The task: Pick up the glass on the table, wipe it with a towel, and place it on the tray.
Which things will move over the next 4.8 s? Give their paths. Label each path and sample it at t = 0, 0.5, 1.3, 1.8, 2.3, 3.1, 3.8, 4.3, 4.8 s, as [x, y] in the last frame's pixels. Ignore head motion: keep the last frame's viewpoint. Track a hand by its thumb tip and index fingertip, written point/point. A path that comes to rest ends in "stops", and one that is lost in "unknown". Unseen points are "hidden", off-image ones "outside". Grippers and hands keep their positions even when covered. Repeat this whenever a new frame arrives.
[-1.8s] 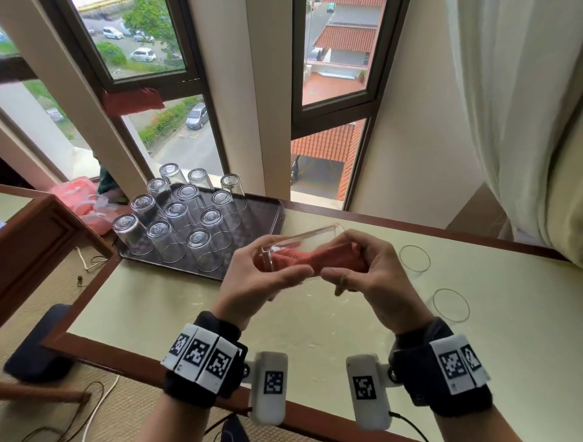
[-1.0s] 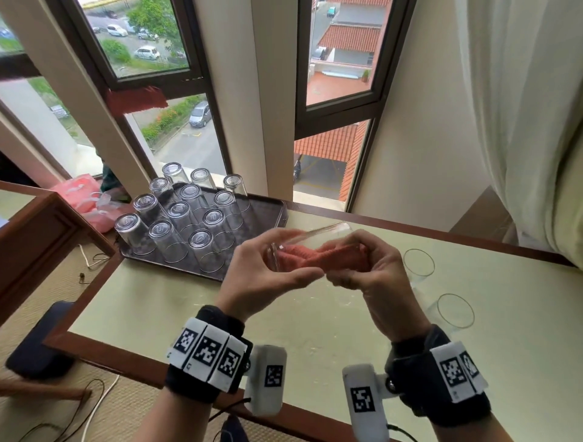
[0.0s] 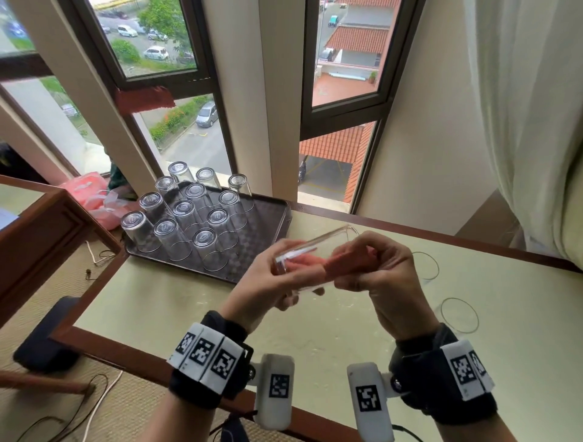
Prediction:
clear drinking glass: [318, 259] [316, 256] [310, 252] [316, 257] hidden hidden hidden [273, 200] [273, 200]
left hand: [323, 280]/[314, 246] [325, 270]/[311, 248] [316, 268]/[305, 241] [327, 278]/[308, 243] unknown

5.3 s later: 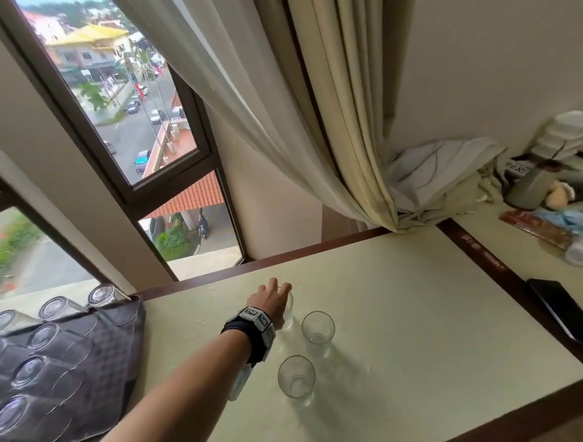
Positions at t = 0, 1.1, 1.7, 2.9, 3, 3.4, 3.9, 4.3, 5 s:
clear drinking glass: hidden hidden [134, 351] [147, 350] [145, 352] [129, 341] [128, 340] [119, 330] [107, 346]
red towel: hidden hidden [163, 338] [161, 352] [157, 350] [141, 351] [137, 351] [131, 343] [118, 358]

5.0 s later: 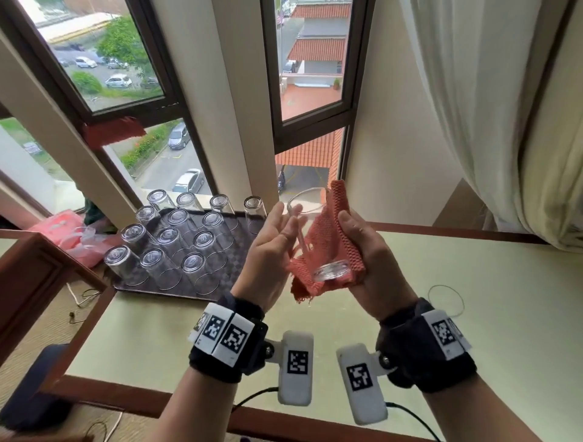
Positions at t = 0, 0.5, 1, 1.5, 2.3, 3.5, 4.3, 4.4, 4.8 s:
clear drinking glass: [320, 234] [322, 239] [314, 248] [316, 246] [328, 236] [314, 242] [309, 254] [317, 247] [316, 251]
red towel: [330, 246] [331, 251] [323, 261] [326, 255] [333, 247] [325, 258] [322, 261] [326, 254] [328, 259]
left hand: [302, 215]/[300, 207] [303, 220]/[310, 217] [307, 237]/[313, 226] [315, 232]/[295, 213] [312, 222]/[311, 213] [320, 231]/[302, 213] [315, 227]/[303, 216] [308, 226]/[317, 221] [314, 225]/[317, 224]
right hand: [339, 216]/[320, 202] [344, 219]/[315, 214] [334, 227]/[313, 220] [331, 223]/[320, 207] [350, 215]/[322, 209] [338, 225]/[305, 219] [323, 227]/[305, 210] [339, 221]/[306, 215] [332, 227]/[307, 213]

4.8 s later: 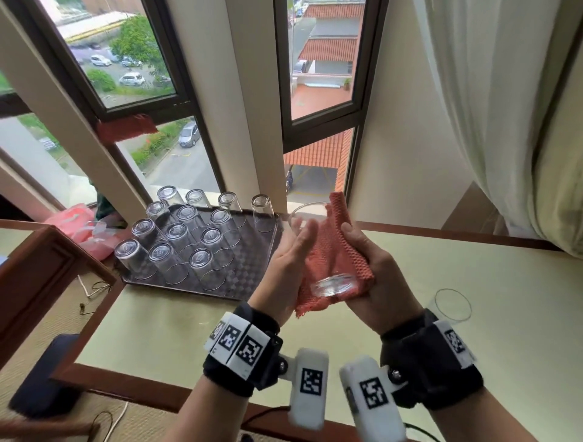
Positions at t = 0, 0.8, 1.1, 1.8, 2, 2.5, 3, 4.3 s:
clear drinking glass: [322, 250] [310, 245] [305, 248] [315, 245] [305, 251] [311, 253] [295, 237] [302, 246]
red towel: [334, 258] [324, 253] [321, 251] [326, 256] [321, 262] [340, 245] [325, 236] [330, 233]
left hand: [321, 224]/[324, 223] [313, 225]/[305, 214] [313, 227]/[311, 221] [309, 234]/[321, 236] [320, 227]/[328, 236] [316, 275]/[297, 228] [309, 268]/[288, 218] [302, 271]/[290, 219]
right hand: [339, 226]/[314, 212] [324, 221]/[310, 205] [320, 227]/[318, 197] [334, 224]/[318, 206] [326, 227]/[302, 218] [356, 211]/[332, 212] [343, 206]/[316, 203] [347, 209]/[319, 202]

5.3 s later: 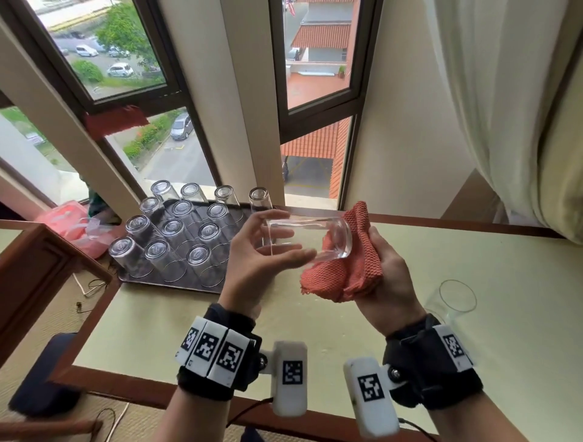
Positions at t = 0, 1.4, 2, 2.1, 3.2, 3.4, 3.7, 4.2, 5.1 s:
clear drinking glass: [309, 240] [329, 238] [329, 266] [327, 261] [321, 247] [328, 250] [322, 248] [308, 245] [313, 232]
red towel: [346, 260] [351, 258] [359, 279] [366, 277] [360, 256] [357, 254] [345, 257] [331, 252] [334, 241]
left hand: [317, 261]/[291, 217] [345, 244]/[339, 228] [337, 282]/[326, 235] [334, 274]/[313, 233] [324, 243]/[306, 229] [332, 250]/[313, 234] [324, 246]/[310, 231] [306, 231]/[306, 233] [319, 245]/[309, 232]
right hand: [371, 228]/[341, 223] [333, 262]/[335, 227] [360, 278]/[339, 260] [376, 253]/[347, 243] [374, 266]/[381, 237] [369, 259]/[371, 240] [357, 291]/[339, 255] [334, 265]/[338, 244] [353, 261]/[333, 231]

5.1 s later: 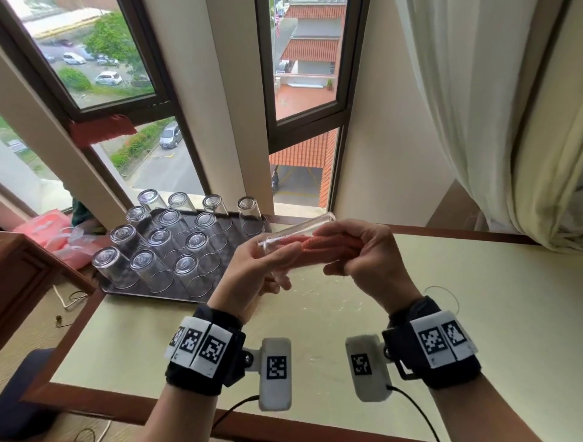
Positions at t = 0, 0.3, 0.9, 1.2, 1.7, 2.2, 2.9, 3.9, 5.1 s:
clear drinking glass: [299, 241] [287, 246] [271, 238] [296, 248] [333, 243] [319, 240] [310, 246] [288, 243] [271, 241]
red towel: [319, 250] [299, 253] [284, 245] [310, 254] [345, 247] [330, 246] [321, 251] [307, 248] [280, 243]
left hand: [303, 253]/[295, 240] [294, 279]/[274, 230] [282, 267]/[261, 230] [294, 241]/[298, 242] [341, 272]/[322, 222] [330, 264]/[308, 229] [316, 277]/[291, 225] [297, 256]/[287, 237] [282, 275]/[256, 221]
right hand: [338, 269]/[318, 239] [311, 278]/[294, 241] [307, 253]/[280, 231] [335, 264]/[312, 237] [347, 265]/[344, 230] [346, 266]/[326, 238] [341, 270]/[319, 239] [324, 266]/[303, 240] [283, 258]/[278, 232]

